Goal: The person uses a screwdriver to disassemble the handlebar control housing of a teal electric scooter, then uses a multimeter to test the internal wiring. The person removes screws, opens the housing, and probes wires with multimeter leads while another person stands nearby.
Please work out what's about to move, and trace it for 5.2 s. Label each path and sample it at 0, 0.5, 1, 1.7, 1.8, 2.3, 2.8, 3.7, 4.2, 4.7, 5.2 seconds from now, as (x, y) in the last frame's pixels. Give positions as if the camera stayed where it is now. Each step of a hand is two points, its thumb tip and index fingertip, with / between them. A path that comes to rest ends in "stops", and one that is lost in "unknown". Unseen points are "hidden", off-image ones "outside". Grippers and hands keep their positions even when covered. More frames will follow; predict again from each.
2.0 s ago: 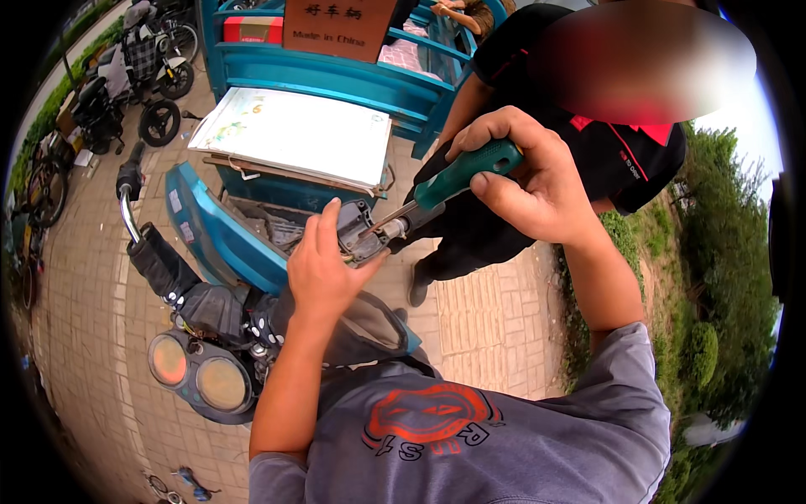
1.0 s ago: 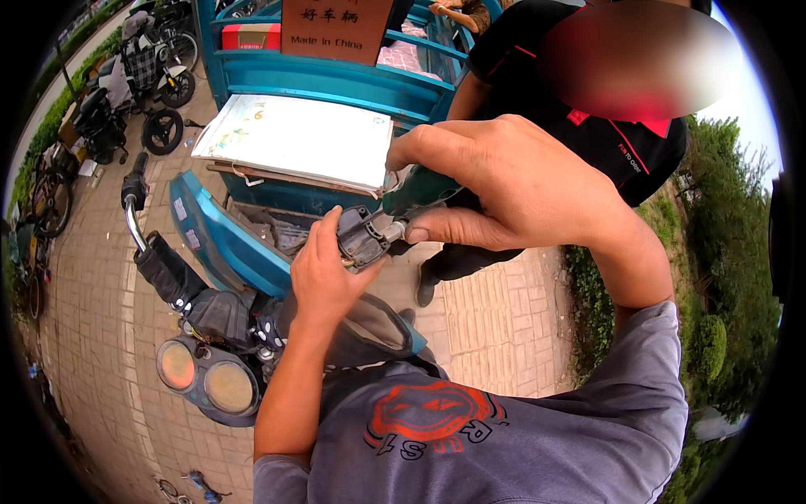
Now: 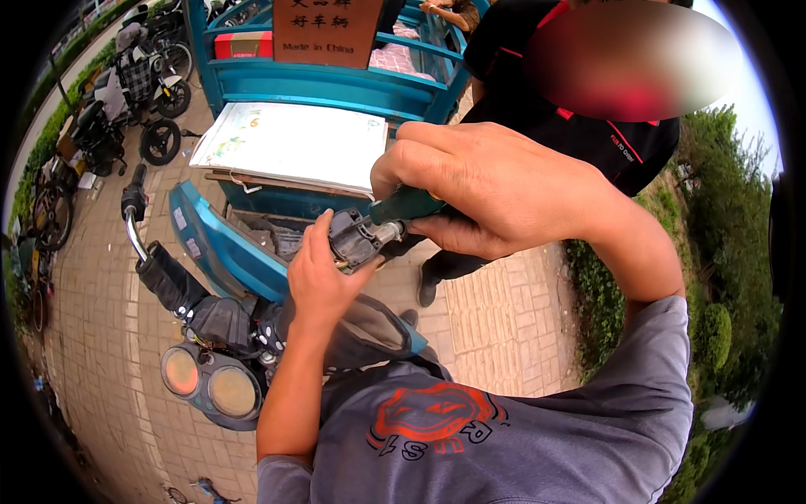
green-handled screwdriver: (401, 205) (401, 181) (397, 166) (387, 194) (394, 199) (416, 207) (412, 267) (426, 294) (411, 287) (423, 275) (417, 256)
black handlebar control housing: (353, 239) (349, 240) (356, 236) (346, 247) (347, 244) (341, 245) (317, 245) (304, 244) (306, 244) (315, 248) (331, 245)
left hand: (373, 261)/(328, 212) (369, 261)/(325, 213) (380, 259)/(345, 205) (372, 262)/(339, 207) (372, 260)/(339, 207) (360, 262)/(334, 213) (325, 245)/(317, 211) (310, 238)/(298, 210) (313, 242)/(301, 211) (317, 248)/(312, 218) (331, 249)/(330, 220)
right hand: (404, 217)/(396, 175) (408, 211)/(408, 169) (386, 192)/(401, 158) (393, 212)/(389, 168) (392, 222)/(388, 174) (421, 233)/(424, 190) (442, 313)/(440, 272) (446, 338)/(453, 287) (430, 330)/(437, 284) (448, 308)/(424, 293) (439, 262)/(416, 252)

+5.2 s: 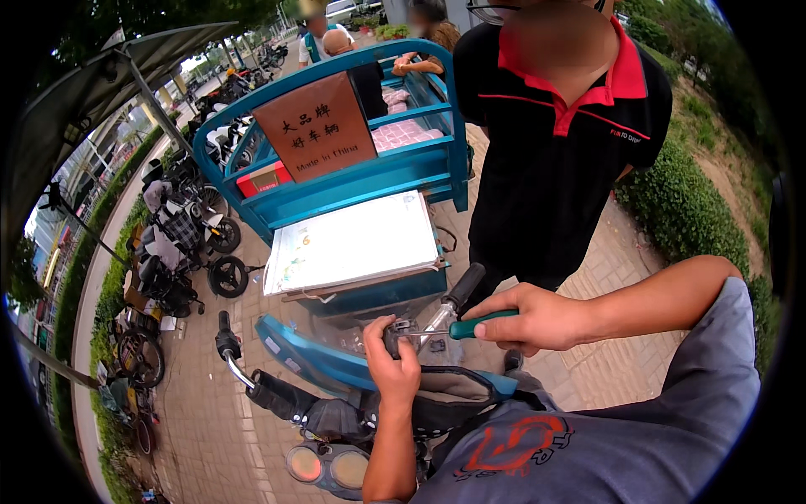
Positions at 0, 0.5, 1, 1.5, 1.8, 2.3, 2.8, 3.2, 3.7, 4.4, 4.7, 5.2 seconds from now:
green-handled screwdriver: (463, 329) (462, 337) (442, 334) (442, 348) (437, 341) (427, 338) (416, 335) (422, 321) (434, 328) (433, 313) (436, 304) (424, 327)
black handlebar control housing: (399, 338) (397, 337) (395, 338) (389, 339) (382, 338) (372, 340) (361, 343) (362, 332) (366, 337) (398, 324) (399, 321) (394, 329)
left hand: (401, 340)/(390, 319) (399, 340)/(389, 320) (397, 339)/(385, 319) (390, 342)/(376, 320) (386, 337)/(372, 318) (385, 336)/(357, 319) (383, 337)/(354, 320) (378, 337)/(358, 318) (379, 335)/(361, 319) (398, 327)/(379, 310) (398, 323)/(379, 309) (392, 328)/(376, 312)
right hand: (479, 330)/(465, 323) (479, 343)/(462, 330) (480, 356)/(453, 325) (462, 373)/(452, 333) (458, 371)/(454, 326) (423, 360)/(417, 324) (434, 345)/(420, 314) (436, 337)/(423, 304) (431, 349)/(415, 304) (466, 314)/(440, 268) (471, 307)/(448, 258) (461, 330)/(426, 291)

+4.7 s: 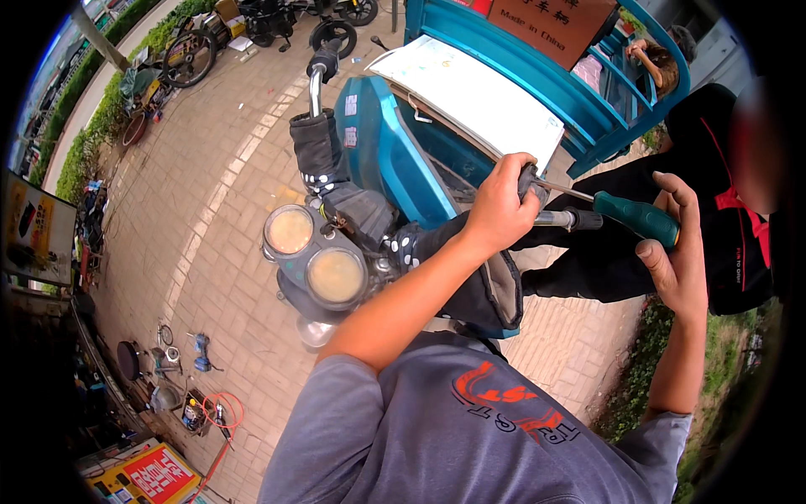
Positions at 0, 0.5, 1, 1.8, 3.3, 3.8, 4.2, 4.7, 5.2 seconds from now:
green-handled screwdriver: (611, 207) (612, 210) (618, 216) (629, 219) (660, 232) (528, 183) (527, 184) (569, 224) (538, 241)
black handlebar control housing: (531, 186) (528, 187) (519, 187) (528, 187) (528, 180) (517, 170) (518, 172) (533, 204) (534, 214)
left hand: (529, 188)/(528, 161) (517, 185)/(522, 159) (504, 189)/(509, 162) (511, 188)/(515, 159) (506, 187)/(516, 148) (492, 156)/(512, 143) (498, 160)/(514, 144) (505, 168)/(526, 167) (517, 250)/(513, 172)
right hand: (639, 238)/(651, 189) (627, 246)/(646, 188) (621, 243)/(630, 202) (622, 251)/(642, 200) (704, 222)/(699, 206) (512, 199)/(527, 166) (508, 200)/(522, 169) (545, 229)/(547, 204) (519, 227)/(517, 209)

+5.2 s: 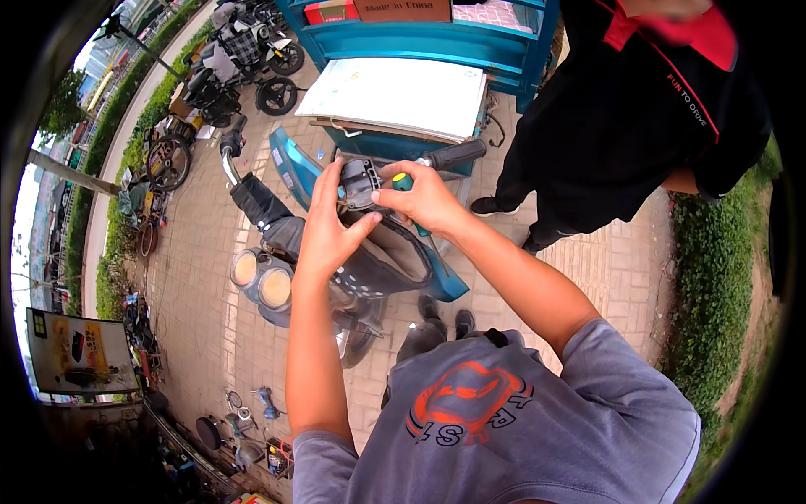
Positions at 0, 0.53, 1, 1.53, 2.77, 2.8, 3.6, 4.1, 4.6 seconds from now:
green-handled screwdriver: (409, 199) (447, 210) (490, 256) (490, 300) (501, 189) (511, 175) (400, 126) (386, 104) (381, 108)
black handlebar control housing: (360, 184) (372, 172) (383, 181) stops
left hand: (379, 218)/(339, 160) (384, 304)/(357, 282) (360, 356)/(360, 351) (355, 361)/(360, 356) (380, 230)/(342, 188) (388, 222)/(345, 179) (405, 190)/(381, 175) stops
right hand: (373, 198)/(379, 182) (406, 174)/(414, 158) (449, 209)/(453, 208) (441, 254)/(465, 245) (496, 180)/(482, 161) (515, 159)/(496, 129) (371, 157)/(378, 133) (377, 155)/(386, 139) (385, 155)/(393, 150)

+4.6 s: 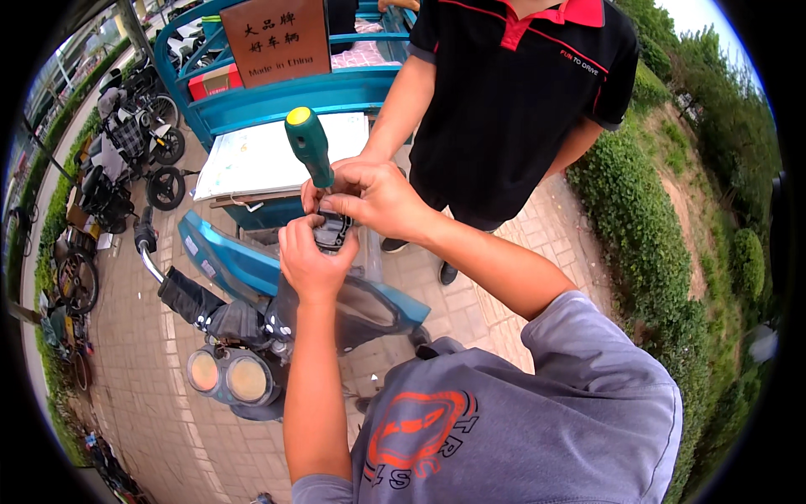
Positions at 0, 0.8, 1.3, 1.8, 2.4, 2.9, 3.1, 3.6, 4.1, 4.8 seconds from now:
green-handled screwdriver: (314, 154) (303, 157) (301, 154) (306, 150) (322, 149) (365, 129) (354, 131) (313, 153) (310, 151) (283, 160)
right hand: (328, 199)/(333, 193) (328, 206)/(327, 196) (330, 202)/(325, 190) (330, 204)/(327, 187) (333, 205)/(328, 191) (345, 181)/(342, 171) (331, 190)/(326, 177) (316, 207)/(313, 196) (313, 207)/(314, 196) (312, 209)/(303, 197)

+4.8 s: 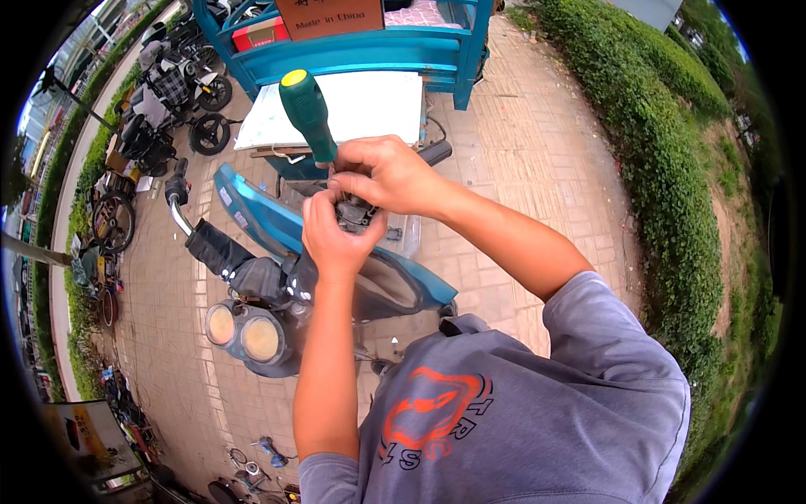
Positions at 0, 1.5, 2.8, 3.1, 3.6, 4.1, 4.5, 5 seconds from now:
green-handled screwdriver: (314, 126) (447, 171) (458, 197) (456, 188) (468, 178) (404, 100) (463, 136) (453, 192)
black handlebar control housing: (355, 214) (372, 188) (366, 190) (365, 184) (367, 185) (370, 192) (366, 197) (365, 189)
left hand: (378, 210)/(344, 196) (378, 195)/(352, 155) (371, 201)/(349, 163) (375, 190)/(357, 165) (374, 191)/(360, 170) (398, 207)/(360, 168) (390, 220)/(355, 168) (397, 218)/(354, 163)
right hand: (341, 180)/(333, 166) (397, 182)/(394, 169) (399, 198)/(397, 189) (408, 186)/(402, 182) (416, 176)/(417, 185) (377, 137)/(387, 142) (413, 156)/(411, 170) (400, 199)/(408, 193)

